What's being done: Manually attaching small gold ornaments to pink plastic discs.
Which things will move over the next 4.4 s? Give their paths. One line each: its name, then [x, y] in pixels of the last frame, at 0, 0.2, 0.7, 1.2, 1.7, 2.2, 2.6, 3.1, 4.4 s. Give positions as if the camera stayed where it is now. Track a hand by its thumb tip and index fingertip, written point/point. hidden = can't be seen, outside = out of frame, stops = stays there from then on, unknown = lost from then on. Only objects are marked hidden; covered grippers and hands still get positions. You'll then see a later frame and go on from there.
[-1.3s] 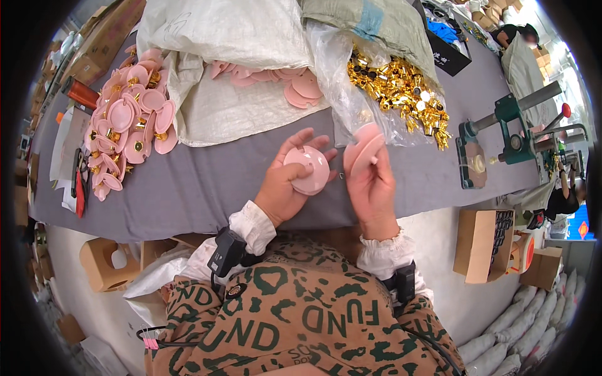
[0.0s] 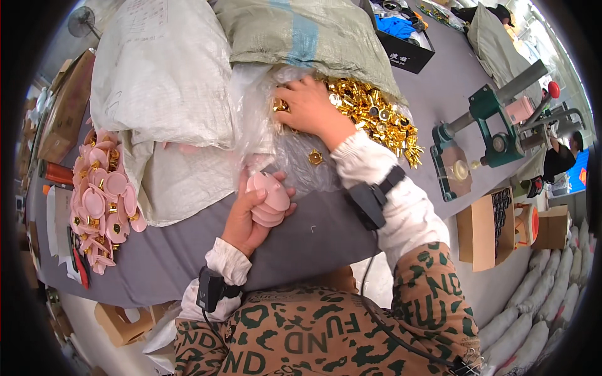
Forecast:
stack of pink plastic discs: [267, 198] [266, 199] [268, 218] [262, 231] [265, 240] [303, 196] [297, 191] [282, 247] hidden
small gold ornament: hidden hidden hidden hidden hidden [317, 174] [333, 162] [322, 229] hidden
left hand: [263, 191]/[252, 161] [262, 191]/[252, 160] [256, 209]/[270, 185] [246, 216]/[262, 198] [247, 227]/[266, 208] [312, 211]/[315, 168] [310, 196]/[303, 163] [268, 243]/[290, 205] [68, 176]/[71, 179]
right hand: [281, 111]/[277, 92] [272, 118]/[272, 99] [337, 144]/[322, 121] [293, 134]/[293, 131] [314, 164]/[315, 157] [319, 176]/[319, 164] [332, 167]/[332, 154] [323, 239]/[324, 219] [323, 219]/[322, 202]

